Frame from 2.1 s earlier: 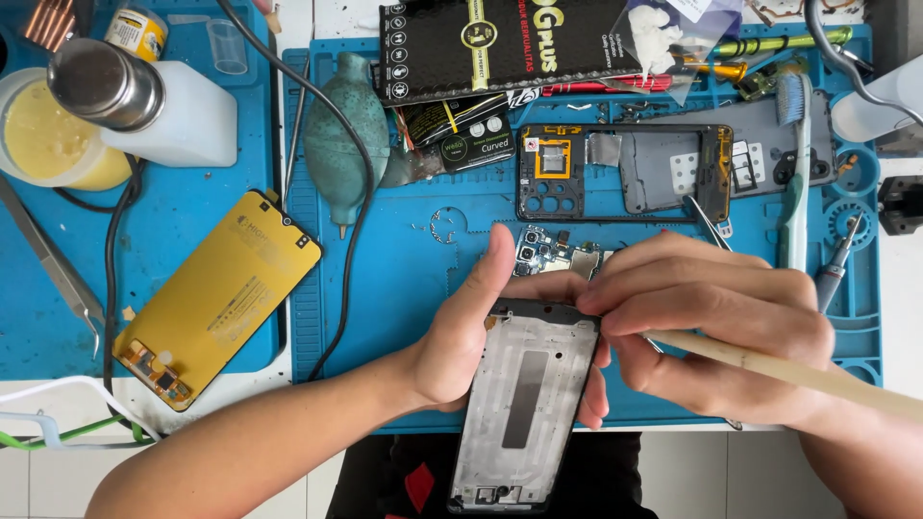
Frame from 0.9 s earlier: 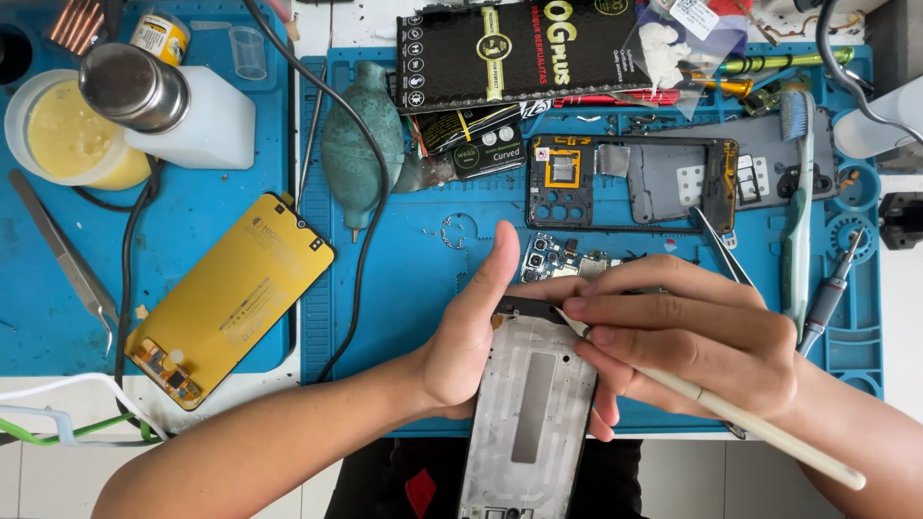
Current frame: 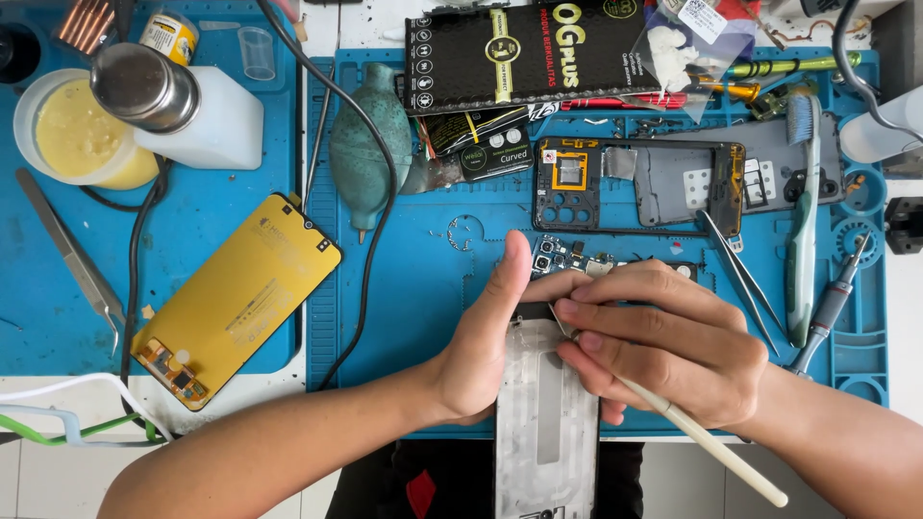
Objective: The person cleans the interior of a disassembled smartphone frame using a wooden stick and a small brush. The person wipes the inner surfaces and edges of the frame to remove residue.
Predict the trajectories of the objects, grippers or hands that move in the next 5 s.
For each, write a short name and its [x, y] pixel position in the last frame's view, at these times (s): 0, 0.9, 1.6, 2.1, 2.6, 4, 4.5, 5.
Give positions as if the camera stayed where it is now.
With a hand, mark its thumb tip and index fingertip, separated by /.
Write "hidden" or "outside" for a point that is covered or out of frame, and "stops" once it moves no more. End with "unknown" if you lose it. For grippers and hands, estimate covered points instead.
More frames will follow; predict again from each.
silver and black smartphone frame: [548, 412] [556, 406] [562, 415] [564, 418] [569, 430] [542, 358] [508, 293] [597, 254]
cream stick-handled scraper blade: [668, 409] [639, 360] [721, 361] [654, 372] [643, 385] [789, 301] [690, 272] [774, 197]
left hand: [512, 237]/[630, 313] [515, 240]/[622, 307] [504, 252]/[626, 313] [504, 255]/[640, 304] [516, 268]/[630, 338] [471, 197]/[575, 235] [374, 143]/[497, 157] [380, 169]/[520, 168]
right hand: [562, 352]/[584, 339] [568, 306]/[578, 298] [666, 336]/[647, 321] [587, 339]/[601, 332] [602, 335]/[607, 356] [684, 289]/[724, 262] [665, 360]/[617, 234] [721, 233]/[694, 198]

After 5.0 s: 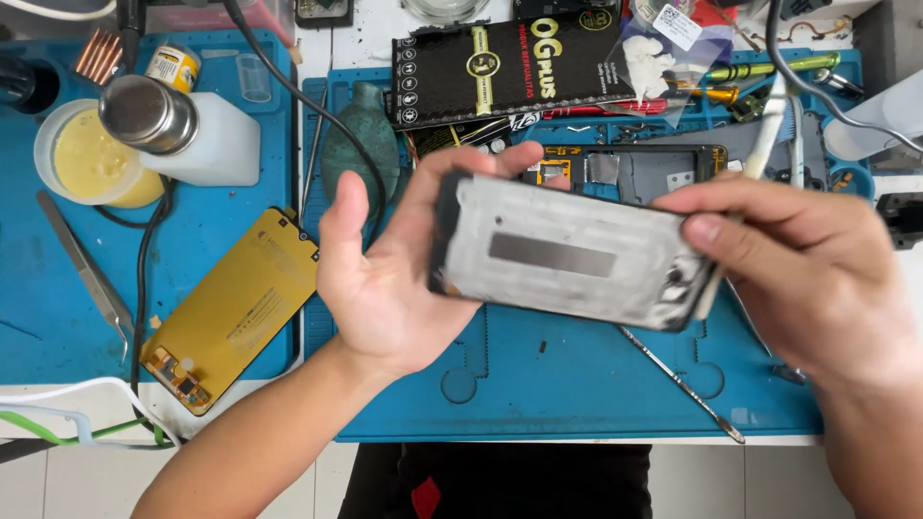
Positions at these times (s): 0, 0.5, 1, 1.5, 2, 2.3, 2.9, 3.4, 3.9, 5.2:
silver and black smartphone frame: [571, 254] [559, 371] [567, 339] [554, 298] [564, 314] [565, 317] [562, 319] [556, 320] stops
cream stick-handled scraper blade: [747, 195] [665, 231] [835, 190] [642, 287] [642, 291] [646, 293] [643, 299] [642, 298] hidden [639, 303]
left hand: [354, 178]/[485, 174] [553, 256]/[639, 364] [550, 261]/[646, 325] [519, 242]/[614, 261] [525, 254]/[599, 255] [523, 253]/[588, 249] [529, 255]/[603, 272] [529, 255]/[610, 300] [530, 259]/[605, 283] [528, 256]/[609, 284]
right hand: [698, 231]/[671, 198] [632, 283]/[593, 277] [725, 201]/[705, 178] [646, 286]/[584, 266] [596, 284]/[562, 267] [579, 293]/[567, 270] [573, 297]/[560, 277] [572, 295]/[559, 274] [575, 295]/[563, 274] [571, 289]/[558, 276]

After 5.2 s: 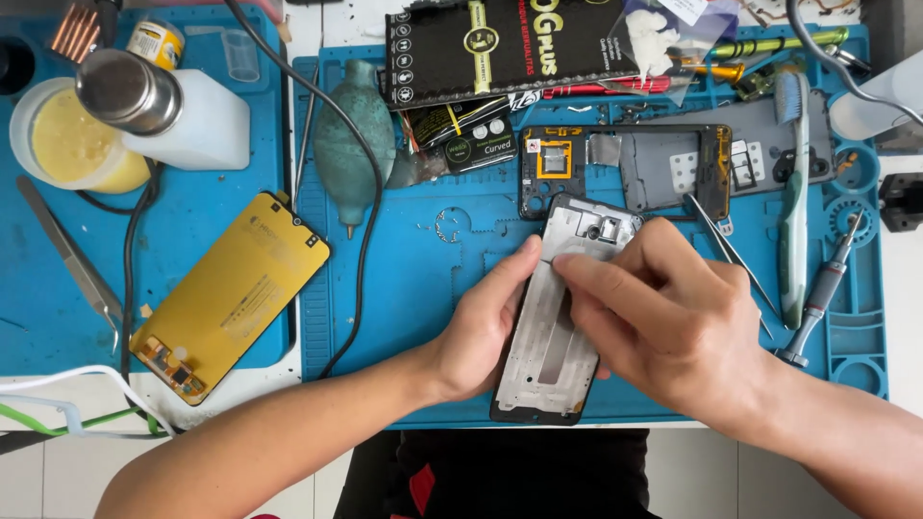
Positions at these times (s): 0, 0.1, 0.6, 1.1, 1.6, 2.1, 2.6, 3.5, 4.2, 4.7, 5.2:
cream stick-handled scraper blade: [653, 288] [648, 295] hidden hidden hidden hidden hidden [652, 296] [638, 304] [641, 299] [630, 312]
left hand: [538, 241]/[619, 269] [538, 241]/[616, 260] [542, 240]/[615, 291] [539, 239]/[615, 285] [543, 240]/[613, 311] [541, 239]/[608, 269] [541, 239]/[606, 273] [541, 241]/[611, 276] [537, 239]/[601, 264] [533, 238]/[603, 257] [533, 238]/[595, 252]
right hand: [582, 275]/[568, 261] [572, 293]/[560, 274] [581, 286]/[569, 271] [590, 274]/[574, 263] [592, 274]/[573, 263] [568, 305]/[552, 287] [566, 306]/[553, 286] [585, 289]/[569, 271] [568, 307]/[550, 289] [566, 301]/[550, 285] [563, 320]/[542, 303]

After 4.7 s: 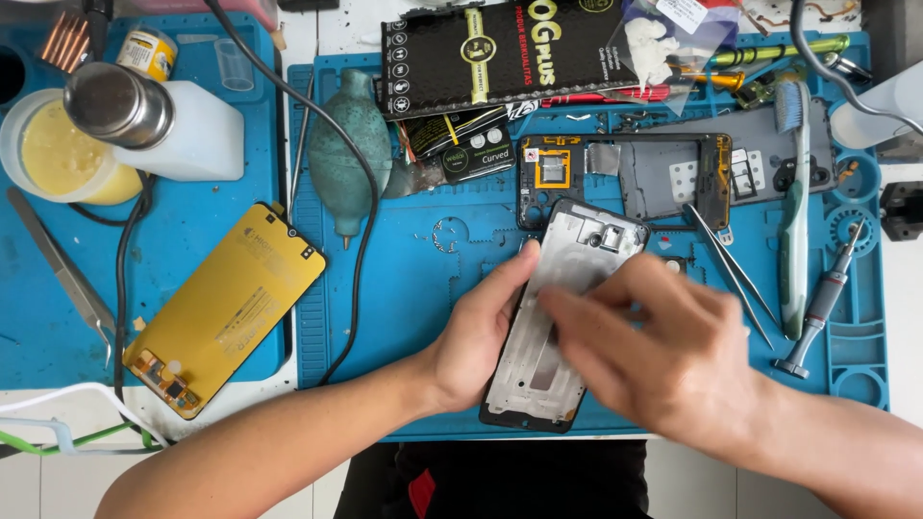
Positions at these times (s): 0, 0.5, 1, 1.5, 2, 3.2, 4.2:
cream stick-handled scraper blade: [640, 314] [628, 326] [636, 323] [633, 329] stops
right hand: [564, 316]/[548, 298] [561, 334]/[540, 317] [562, 327]/[544, 307] [555, 345]/[543, 315] [557, 334]/[540, 312] [557, 351]/[537, 321] [560, 339]/[542, 324]

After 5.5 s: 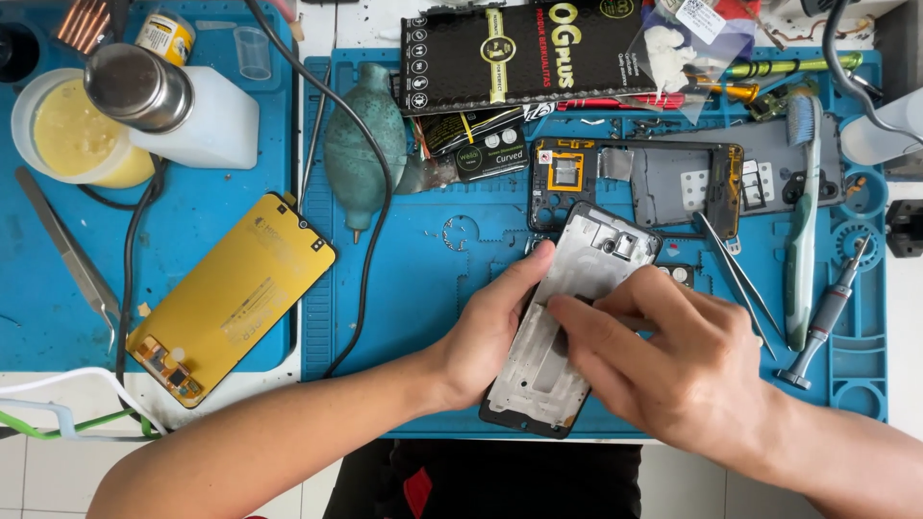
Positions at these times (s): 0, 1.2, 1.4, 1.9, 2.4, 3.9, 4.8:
cream stick-handled scraper blade: [646, 324] [628, 361] [644, 337] [634, 350] [692, 294] [677, 309] [660, 325]
left hand: [546, 247]/[609, 274] [548, 249]/[602, 283] [545, 247]/[602, 282] [554, 257]/[602, 305] [564, 259]/[626, 352] [563, 262]/[622, 358] [558, 255]/[627, 343]
right hand: [575, 325]/[557, 306] [555, 379]/[542, 358] [572, 345]/[554, 321] [565, 360]/[545, 342] [621, 284]/[602, 273] [610, 301]/[588, 289] [610, 295]/[593, 277]

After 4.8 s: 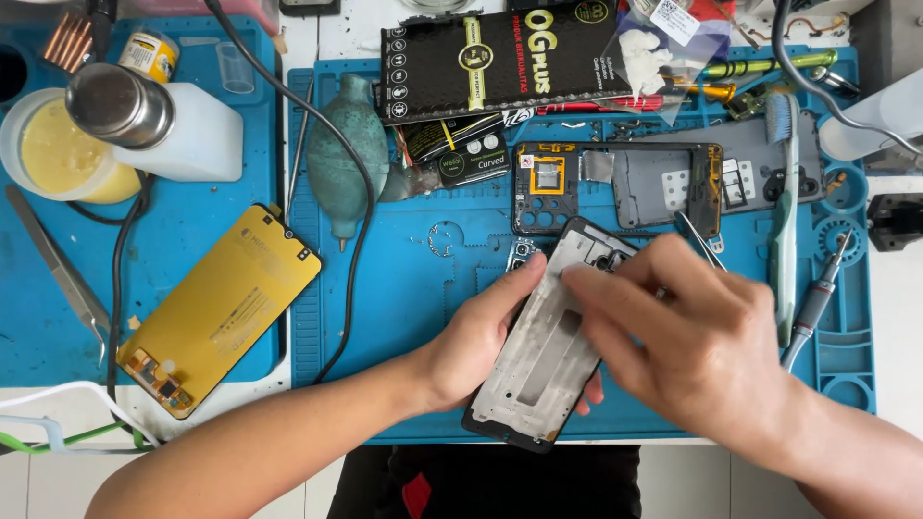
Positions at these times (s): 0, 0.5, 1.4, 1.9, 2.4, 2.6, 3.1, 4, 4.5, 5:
silver and black smartphone frame: [554, 334] [558, 331] [559, 301] [553, 304] [550, 298] stops
cream stick-handled scraper blade: [639, 323] [630, 332] [634, 316] [598, 354] [601, 356] [597, 355] [593, 350] [587, 358] [600, 351] [590, 352]
left hand: [541, 256]/[612, 341] [535, 255]/[593, 298] [519, 236]/[599, 259] [518, 238]/[596, 270] [503, 233]/[571, 238] [498, 233]/[565, 231] [504, 227]/[578, 231] [508, 224]/[605, 291] [511, 224]/[590, 248] [513, 227]/[591, 246]
right hand: [591, 294]/[573, 276] [569, 345]/[542, 318] [579, 337]/[542, 307] [535, 383]/[510, 359] [541, 392]/[514, 352] [540, 382]/[511, 355] [538, 368]/[511, 346] [533, 381]/[506, 366] [547, 379]/[517, 351] [528, 378]/[505, 361]

